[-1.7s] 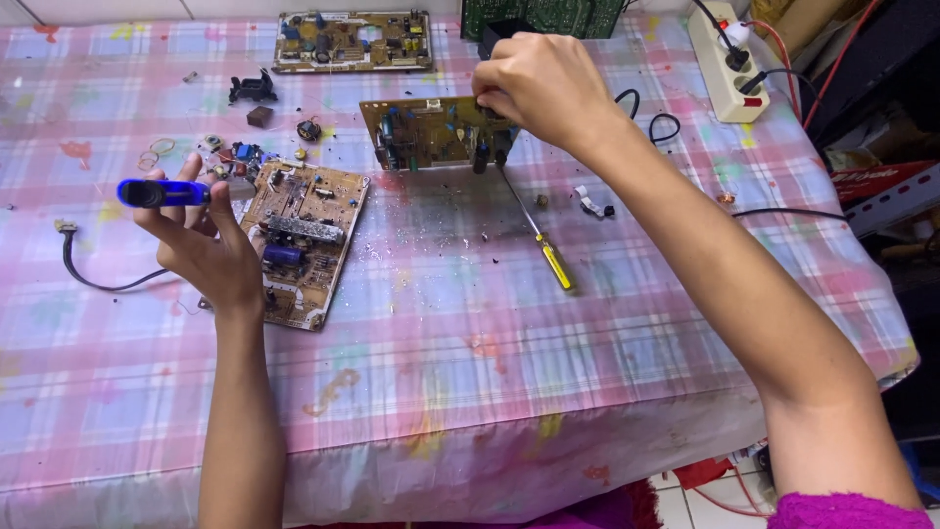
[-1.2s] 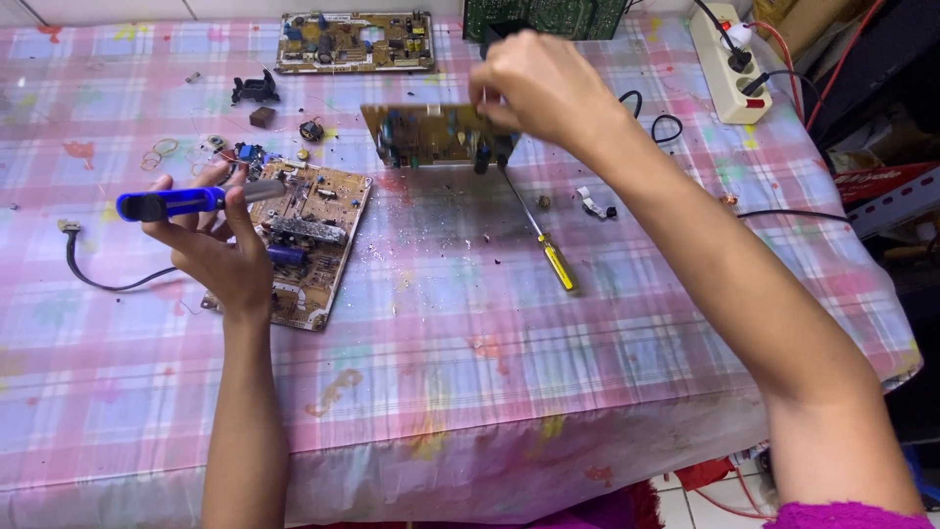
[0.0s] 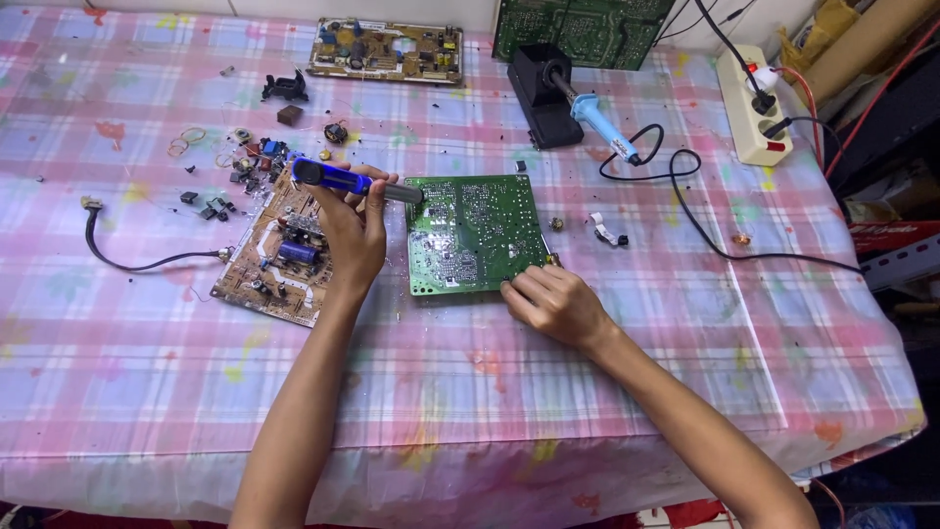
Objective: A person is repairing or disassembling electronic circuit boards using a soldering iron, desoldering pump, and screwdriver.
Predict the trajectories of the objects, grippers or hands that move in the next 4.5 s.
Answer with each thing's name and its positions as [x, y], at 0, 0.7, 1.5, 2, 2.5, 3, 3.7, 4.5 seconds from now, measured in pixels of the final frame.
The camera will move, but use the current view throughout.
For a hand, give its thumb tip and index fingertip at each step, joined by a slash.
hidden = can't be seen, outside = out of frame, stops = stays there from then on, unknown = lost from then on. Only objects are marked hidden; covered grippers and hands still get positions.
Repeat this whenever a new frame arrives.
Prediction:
blue and silver desoldering pump: [364, 185] [341, 186] [377, 198] [387, 201] [386, 198] [361, 199] [364, 196] [371, 199]
square green circuit board with brown component side: [473, 234] [462, 166] [483, 233] stops
yellow-handled screwdriver: [551, 257] [551, 257] [554, 274] [556, 285] [604, 275] [639, 273] [636, 262] [636, 262]
left hand: [377, 180]/[349, 167] [354, 176]/[333, 169] [395, 198]/[369, 185] [406, 202]/[381, 183] [400, 196]/[378, 182] [377, 189]/[347, 173] [382, 191]/[354, 175] [389, 191]/[358, 175]
right hand: [507, 289]/[510, 290] [522, 153]/[518, 153] [518, 283]/[521, 282] [542, 291]/[541, 267] [617, 298]/[618, 273] [644, 297]/[651, 275] [605, 153]/[650, 131] [592, 141]/[600, 137]

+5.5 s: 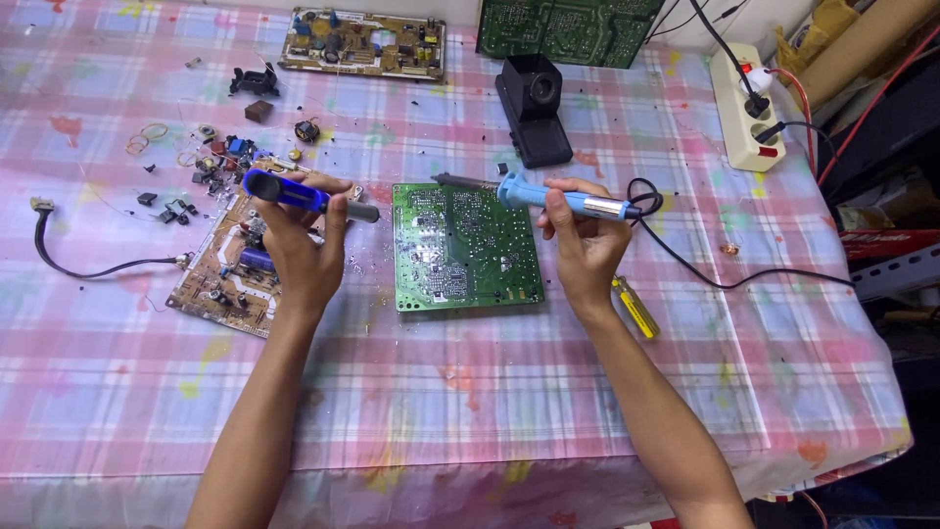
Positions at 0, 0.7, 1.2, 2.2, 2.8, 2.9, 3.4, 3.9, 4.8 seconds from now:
blue and silver desoldering pump: [320, 201] [276, 195] [273, 223] [302, 199] [348, 203] [349, 203] [346, 203] [295, 188] [250, 206]
light blue soldering iron: [521, 191] [504, 206] [503, 207] [506, 206] stops
left hand: [342, 194]/[304, 176] [264, 187]/[282, 170] [198, 202]/[264, 220] [324, 198]/[283, 165] [363, 211]/[326, 188] [365, 212]/[329, 188] [359, 208]/[323, 186] [307, 182]/[271, 169] [192, 199]/[247, 199]
right hand: [553, 191]/[552, 186] [536, 200]/[536, 198] [536, 200]/[537, 199] [538, 197]/[538, 196] [538, 197]/[537, 196] [538, 197]/[538, 195] stops

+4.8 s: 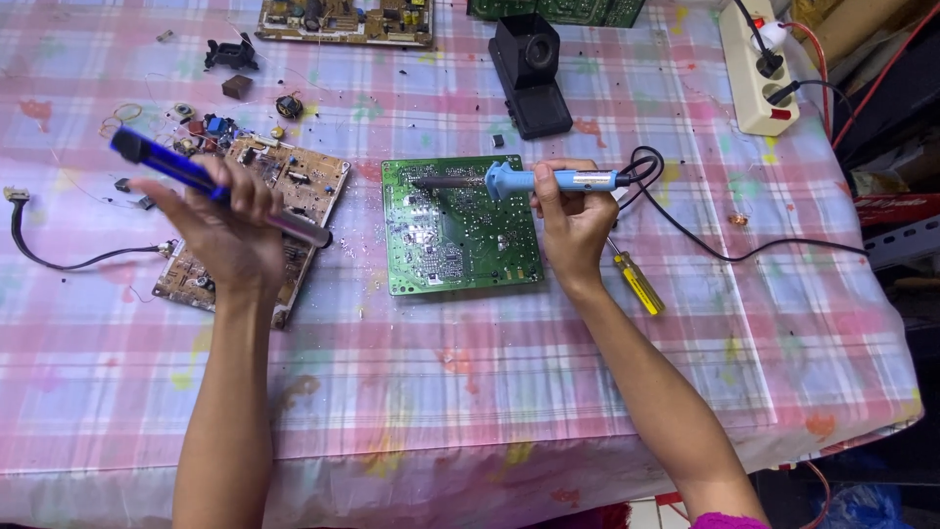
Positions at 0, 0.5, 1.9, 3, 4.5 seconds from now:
blue and silver desoldering pump: [223, 191] [204, 201] [210, 175] [226, 177] [195, 177]
light blue soldering iron: [505, 181] [503, 180] [580, 78] [567, 94] [567, 94]
left hand: [157, 185]/[221, 183] [170, 176]/[154, 189] [191, 163]/[175, 151] [191, 164]/[190, 153] [165, 163]/[155, 155]
right hand: [541, 169]/[541, 170] [541, 168]/[542, 171] [593, 89]/[611, 81] [380, 199]/[379, 180] [434, 175]/[440, 160]

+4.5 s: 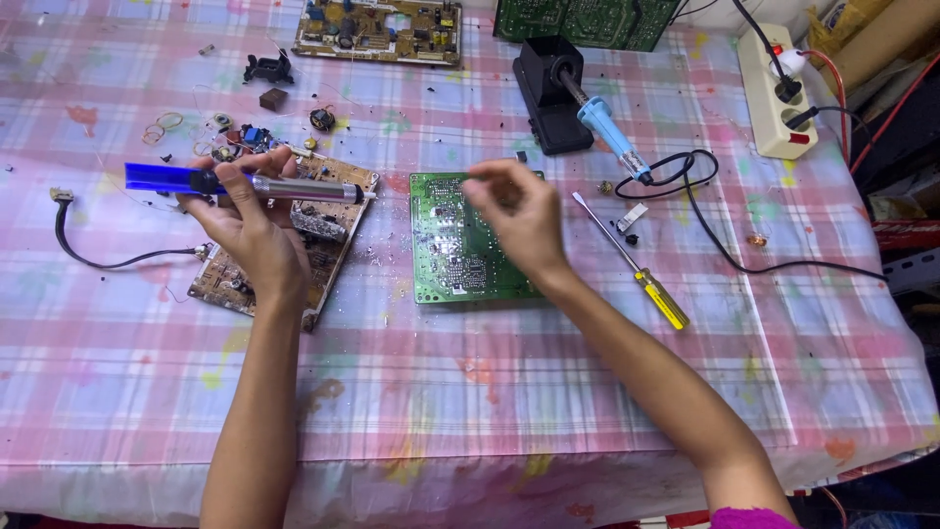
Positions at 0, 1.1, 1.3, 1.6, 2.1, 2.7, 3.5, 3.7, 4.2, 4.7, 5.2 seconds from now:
blue and silver desoldering pump: [244, 184] [293, 191] [311, 195] [331, 192] [354, 196] [353, 195] [347, 192] [358, 192] [372, 197] stops
light blue soldering iron: [598, 116] [591, 146] [547, 178] [539, 194] [530, 201] [528, 201] [513, 226] [509, 240] stops
left hand: [219, 171]/[208, 163] [324, 185]/[281, 138] [334, 200]/[298, 153] [354, 204]/[310, 159] [375, 202]/[339, 172] [373, 202]/[338, 173] [364, 195]/[327, 170] [375, 198]/[341, 176] [387, 200]/[353, 181] [390, 203]/[355, 183] [393, 205]/[358, 185]
right hand: [467, 189]/[472, 175] [592, 159]/[610, 144] [561, 186]/[575, 171] [556, 196]/[566, 184] [547, 201]/[556, 190] [546, 202]/[553, 190] [524, 238]/[531, 230] [518, 258]/[523, 248] [520, 258]/[524, 251] [521, 262]/[524, 253] [523, 255]/[530, 247]

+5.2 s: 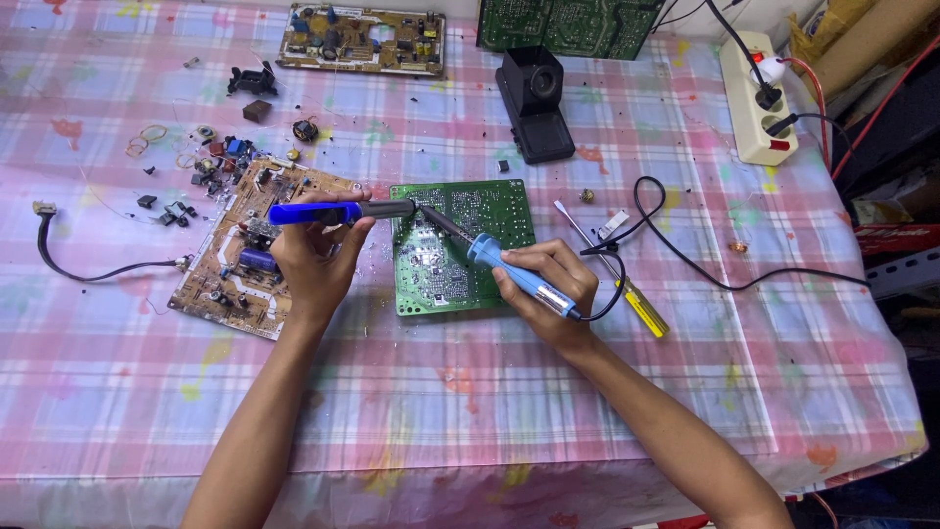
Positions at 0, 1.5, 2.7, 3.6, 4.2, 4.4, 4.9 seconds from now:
blue and silver desoldering pump: [350, 212] [275, 187] [276, 222] [323, 193] [285, 228] [291, 227] [271, 223]
light blue soldering iron: [488, 253] [509, 241] stops
left hand: [367, 218]/[331, 198] [293, 193]/[309, 184] [240, 203]/[236, 185] [345, 196]/[322, 158] [206, 243]/[289, 242] [227, 208]/[298, 202] [257, 211]/[227, 216]
right hand: [496, 266]/[503, 258] [520, 252]/[527, 244] [519, 253]/[526, 241] stops

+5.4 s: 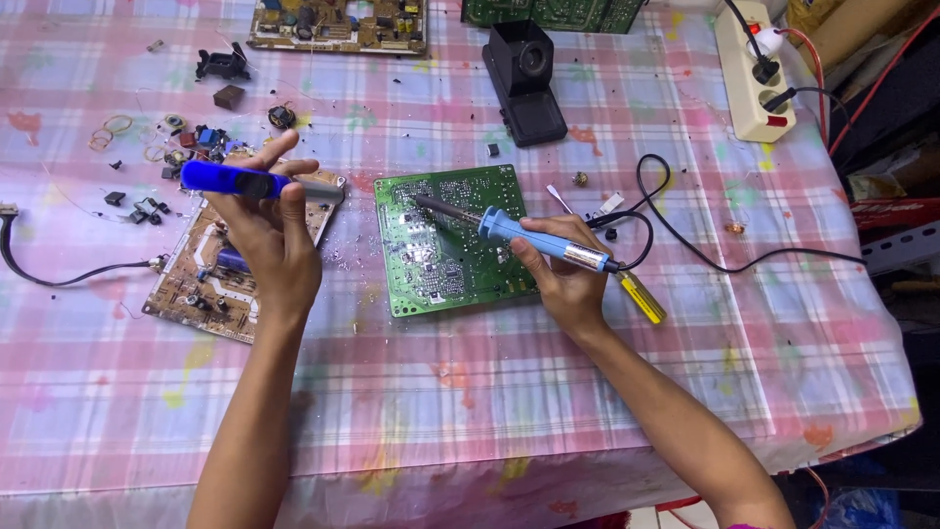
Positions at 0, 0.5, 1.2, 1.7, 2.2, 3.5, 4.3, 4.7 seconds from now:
blue and silver desoldering pump: [276, 185] [314, 190] [315, 192] [319, 193] [317, 190] [336, 192] [379, 117] [315, 129]
light blue soldering iron: [499, 225] [499, 224] [497, 224] [498, 223] [504, 219] [508, 214] [542, 200] [533, 205]
left hand: [293, 179]/[264, 161] [336, 189]/[304, 169] [335, 190]/[306, 173] [336, 193]/[310, 173] [339, 192]/[303, 172] [356, 197]/[325, 178] [401, 125]/[381, 94] [343, 129]/[301, 98]
right hand: [515, 235]/[523, 226] [516, 234]/[523, 222] [515, 233]/[523, 221] [511, 230]/[521, 217] [521, 220]/[527, 210] [527, 213]/[530, 206] [562, 203]/[569, 196] [552, 206]/[557, 197]

